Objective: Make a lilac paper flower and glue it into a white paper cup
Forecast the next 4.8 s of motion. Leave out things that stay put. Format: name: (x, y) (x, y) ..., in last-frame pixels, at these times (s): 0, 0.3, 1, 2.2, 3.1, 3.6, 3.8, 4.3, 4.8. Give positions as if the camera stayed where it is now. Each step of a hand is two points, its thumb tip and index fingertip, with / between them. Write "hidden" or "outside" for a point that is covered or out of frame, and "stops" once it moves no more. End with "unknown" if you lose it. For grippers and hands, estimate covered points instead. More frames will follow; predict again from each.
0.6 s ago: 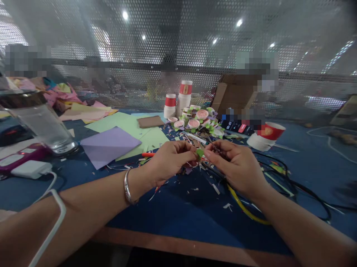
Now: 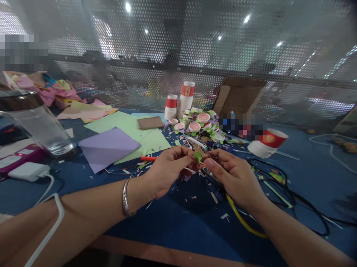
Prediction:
small green paper cutout: (198, 156) (196, 153) (200, 157) (202, 157) (183, 144) (187, 142) (194, 150) (199, 164) (200, 165)
dark-handled scissors: (212, 177) (210, 175) (211, 177) (213, 176) (198, 194) (202, 204) stops
left hand: (198, 158)/(193, 160) (197, 154)/(191, 157) (203, 158)/(195, 160) (205, 159)/(197, 160) (186, 145)/(179, 147) (189, 142)/(186, 146) (195, 149)/(194, 153) (199, 164)/(197, 166) (203, 165)/(199, 167)
right hand: (202, 159)/(201, 163) (203, 158)/(202, 166) (202, 160)/(203, 172) (208, 157)/(218, 175) (187, 200)/(193, 196) (196, 186)/(194, 184) (205, 174)/(199, 167) (207, 172)/(201, 170) (205, 172)/(203, 175)

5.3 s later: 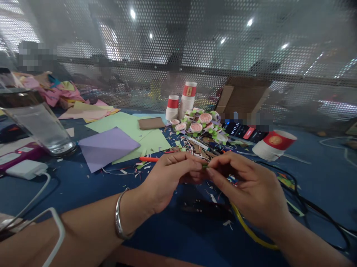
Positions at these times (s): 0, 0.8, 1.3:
left hand: (205, 163)/(205, 166) (207, 170)/(211, 168) (206, 168)/(202, 161)

